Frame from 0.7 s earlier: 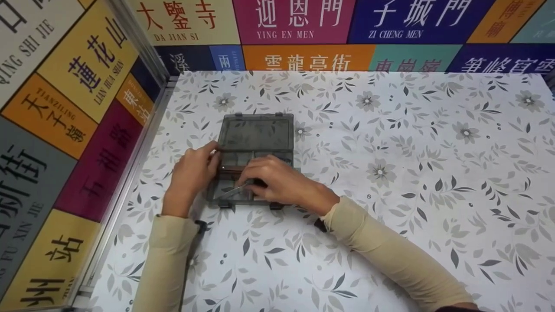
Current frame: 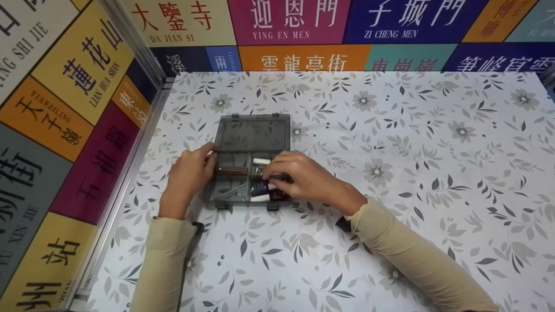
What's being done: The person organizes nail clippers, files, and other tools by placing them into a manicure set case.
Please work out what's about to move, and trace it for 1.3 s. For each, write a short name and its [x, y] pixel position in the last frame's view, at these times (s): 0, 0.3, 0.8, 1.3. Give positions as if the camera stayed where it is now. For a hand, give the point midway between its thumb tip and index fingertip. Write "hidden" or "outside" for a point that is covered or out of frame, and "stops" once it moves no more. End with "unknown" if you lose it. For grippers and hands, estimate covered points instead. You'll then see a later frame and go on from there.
right hand: [274, 177] [285, 176] [304, 172] [320, 169]

